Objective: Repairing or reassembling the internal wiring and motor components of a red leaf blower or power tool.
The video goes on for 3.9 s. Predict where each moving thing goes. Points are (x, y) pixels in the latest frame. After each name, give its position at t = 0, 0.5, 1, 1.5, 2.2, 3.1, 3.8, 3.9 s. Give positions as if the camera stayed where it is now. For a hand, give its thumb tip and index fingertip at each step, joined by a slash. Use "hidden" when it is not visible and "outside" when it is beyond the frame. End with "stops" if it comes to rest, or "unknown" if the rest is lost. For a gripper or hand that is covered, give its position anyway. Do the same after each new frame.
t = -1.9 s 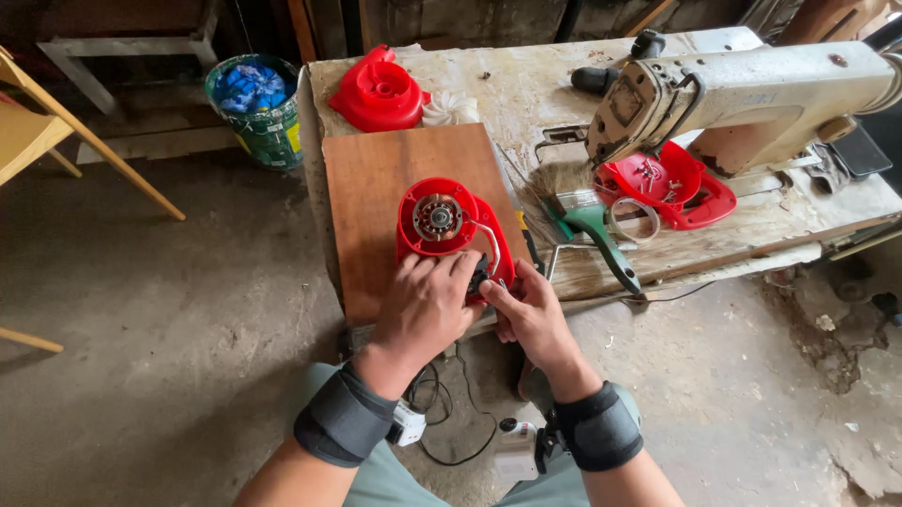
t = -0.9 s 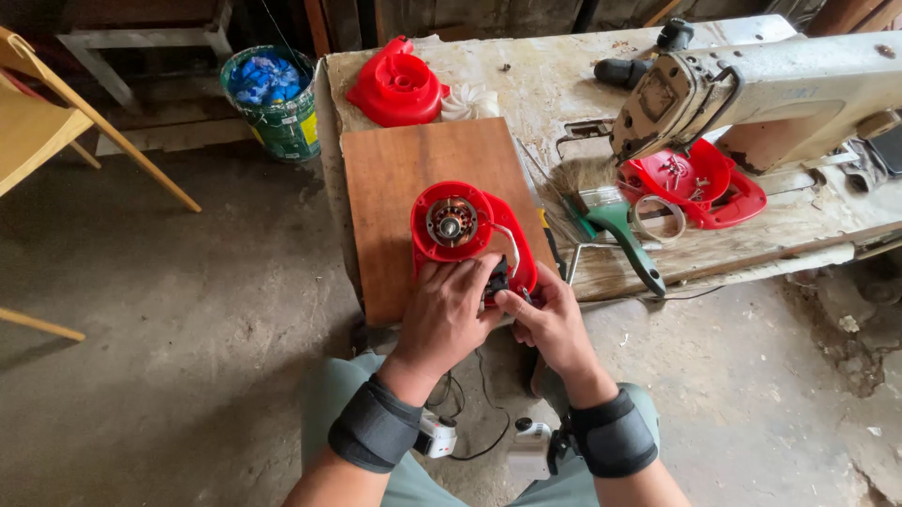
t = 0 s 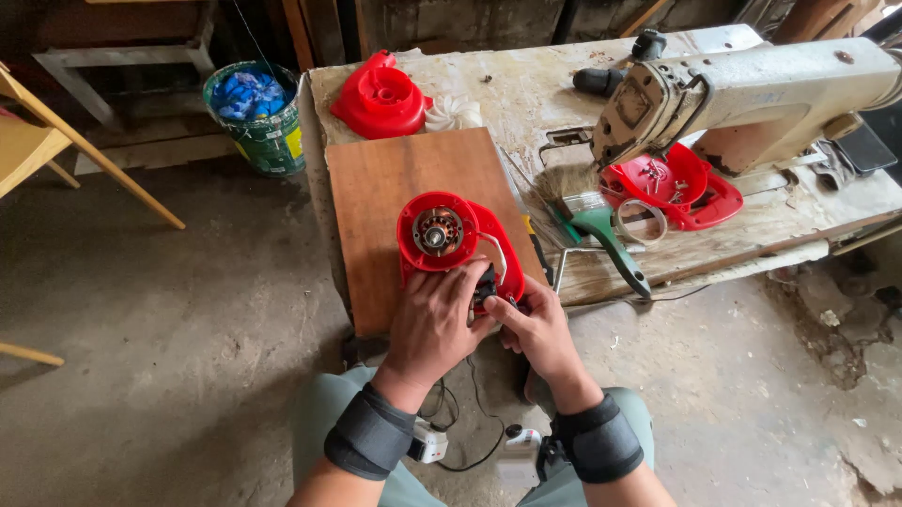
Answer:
right hand: (489, 301)/(491, 300) (489, 298)/(491, 298) (489, 295)/(490, 294) (490, 294)/(489, 290) (493, 294)/(497, 294) (508, 264)/(510, 259) (512, 263)/(512, 259) (516, 258)/(512, 248)

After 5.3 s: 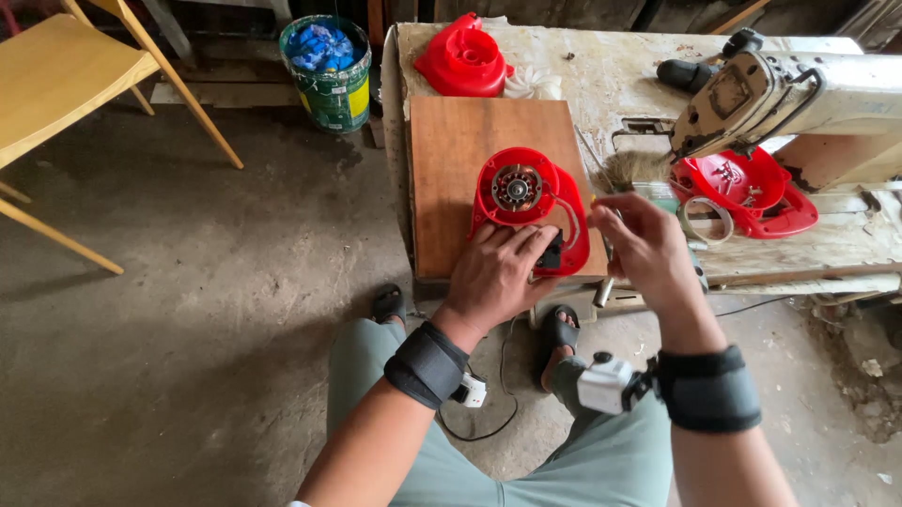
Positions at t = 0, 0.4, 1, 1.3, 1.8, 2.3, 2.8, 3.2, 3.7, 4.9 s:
red blower housing with motor: (528, 210) (532, 211) (535, 210) (539, 203) (550, 219) (490, 210) (500, 217) (506, 221) (504, 219) (579, 245)
small screwdriver with translucent handle: (612, 232) hidden hidden hidden (588, 305) (610, 315) (607, 309) (596, 308) (592, 310) hidden
left hand: (556, 277)/(553, 228) (555, 277)/(558, 230) (552, 275)/(562, 229) (559, 266)/(566, 222) (562, 277)/(559, 206) (465, 212)/(470, 199) (479, 225)/(481, 209) (487, 230)/(487, 225) (486, 230)/(481, 226) (583, 304)/(601, 263)
right hand: (598, 212)/(593, 210) (556, 262)/(556, 259) (561, 258)/(559, 262) (563, 251)/(561, 256) (558, 285)/(566, 248) (584, 296)/(581, 277) (584, 293)/(583, 275) (576, 291)/(577, 272) (572, 295)/(572, 274) (605, 294)/(592, 288)

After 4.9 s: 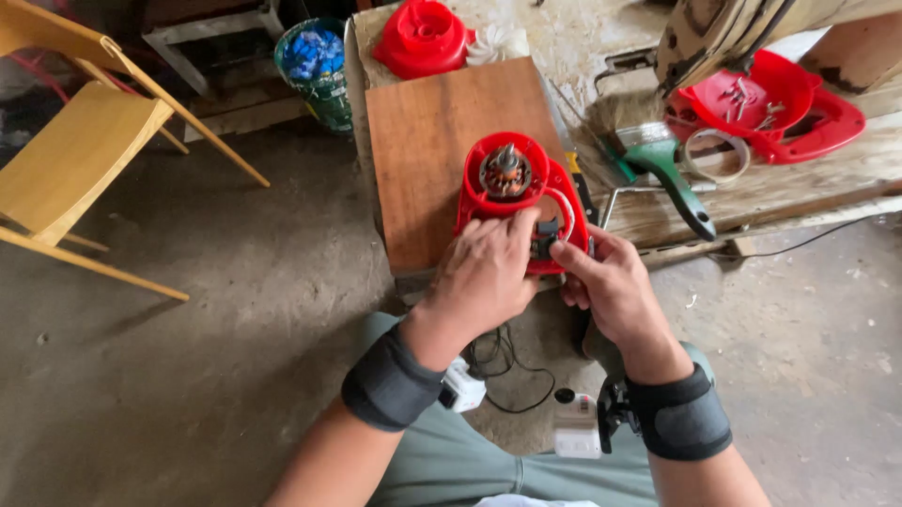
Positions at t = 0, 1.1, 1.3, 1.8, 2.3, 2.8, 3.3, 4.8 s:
red blower housing with motor: (519, 200) (517, 199) (517, 197) (522, 188) (518, 188) (524, 178) (525, 170) (523, 159)
black power cord: (505, 366) (505, 366) (505, 366) (495, 356) (476, 345) (448, 342) (449, 340) (450, 330)
small screwdriver with translucent handle: hidden (585, 249) (585, 247) (593, 235) (592, 224) (603, 204) (605, 193) (611, 181)
left hand: (528, 260)/(536, 214) (531, 262)/(531, 227) (542, 267)/(534, 232) (505, 270)/(494, 264) (484, 289)/(480, 281) (453, 223)/(449, 219) (458, 228)/(459, 226) (474, 199)/(468, 207)
right hand: (559, 245)/(551, 240) (551, 250)/(555, 237) (552, 249)/(556, 238) (559, 234)/(558, 227) (565, 226)/(560, 221) (576, 206)/(569, 203) (579, 194)/(576, 203) (583, 182)/(575, 182)

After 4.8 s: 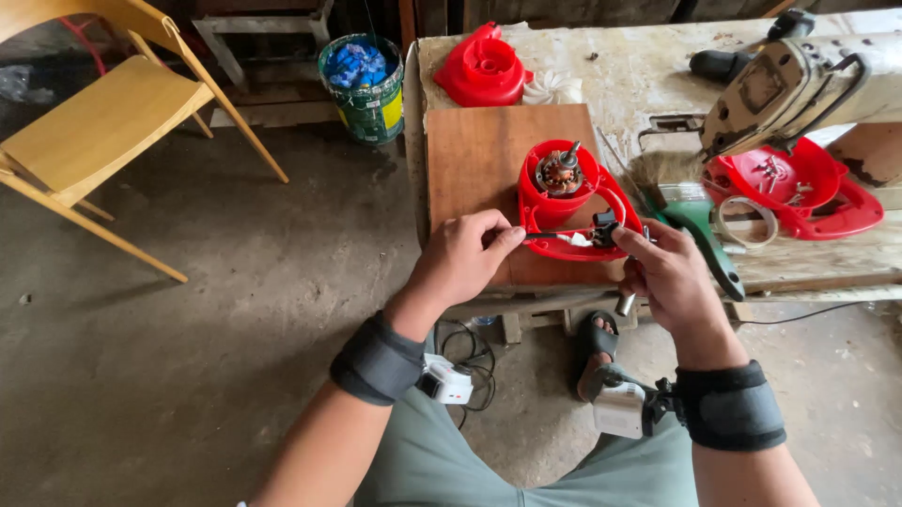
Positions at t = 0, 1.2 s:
left hand: (520, 229)/(510, 235) (539, 233)/(516, 239)

